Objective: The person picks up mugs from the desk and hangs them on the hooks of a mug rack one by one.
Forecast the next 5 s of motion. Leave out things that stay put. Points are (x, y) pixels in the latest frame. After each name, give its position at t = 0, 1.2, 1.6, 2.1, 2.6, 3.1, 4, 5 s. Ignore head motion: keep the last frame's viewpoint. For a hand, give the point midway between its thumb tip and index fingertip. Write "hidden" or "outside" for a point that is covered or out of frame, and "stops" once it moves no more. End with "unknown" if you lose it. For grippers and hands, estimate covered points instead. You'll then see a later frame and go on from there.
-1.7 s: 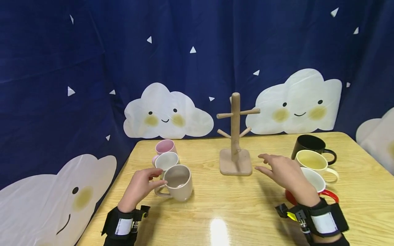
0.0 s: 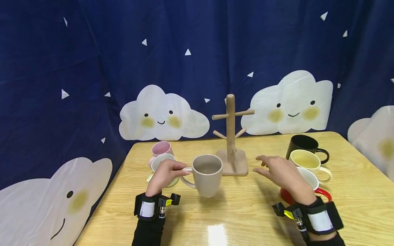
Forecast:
beige mug: (207, 175) (239, 180) (236, 174) (235, 173) (251, 161) (253, 158) (246, 159) (242, 160)
left hand: (192, 171) (220, 171) (217, 167) (217, 166) (194, 153) (184, 155) (189, 157) (190, 159)
right hand: (257, 165) (261, 151) (248, 151) (235, 163) (251, 152) (256, 148) (249, 151) (250, 157)

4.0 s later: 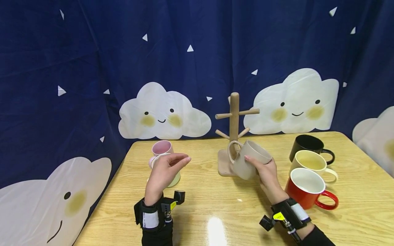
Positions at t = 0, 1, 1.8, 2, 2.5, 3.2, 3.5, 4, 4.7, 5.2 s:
beige mug: (249, 159) (246, 161) (238, 161) stops
left hand: (191, 158) (192, 160) (194, 161) (194, 161) (195, 161) (196, 164) (198, 170) (203, 175) stops
right hand: (253, 151) (253, 158) (253, 162) (256, 155) (275, 141) (273, 154) (272, 166) (268, 177) (261, 160) (237, 93)

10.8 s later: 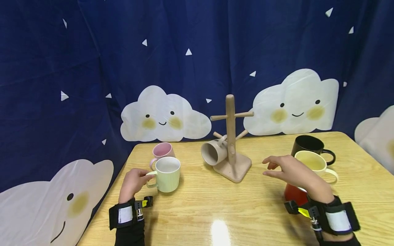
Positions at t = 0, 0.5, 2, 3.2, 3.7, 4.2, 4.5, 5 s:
pale green ribbed mug: (167, 174) (170, 164) (213, 163) (240, 173) (243, 176) (242, 175) (242, 174) (248, 167)
left hand: (155, 177) (155, 167) (197, 164) (221, 170) (222, 171) (222, 171) (222, 170) (212, 157)
right hand: (264, 169) (267, 167) (270, 166) (267, 167) (260, 155) unknown

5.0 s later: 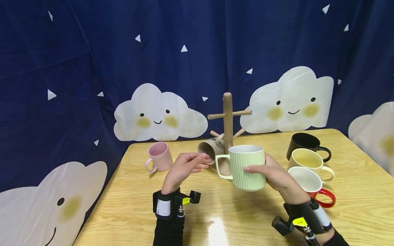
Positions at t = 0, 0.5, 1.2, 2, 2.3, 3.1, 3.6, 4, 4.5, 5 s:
pale green ribbed mug: (247, 167) (255, 159) (252, 159) (251, 160) (249, 160) (249, 160) (246, 161) (244, 162) stops
left hand: (209, 157) (195, 153) (195, 154) (197, 155) stops
right hand: (246, 160) (253, 151) (251, 151) (250, 151) (248, 152) (247, 152) (246, 156) (246, 159) (248, 158) (260, 148)

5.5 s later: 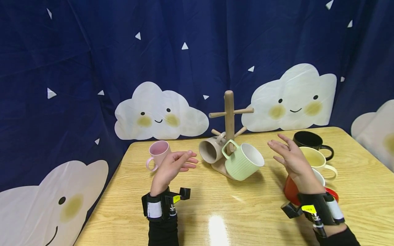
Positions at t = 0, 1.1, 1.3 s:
left hand: (196, 154) (196, 164) (197, 164)
right hand: (274, 137) (252, 102) (234, 88)

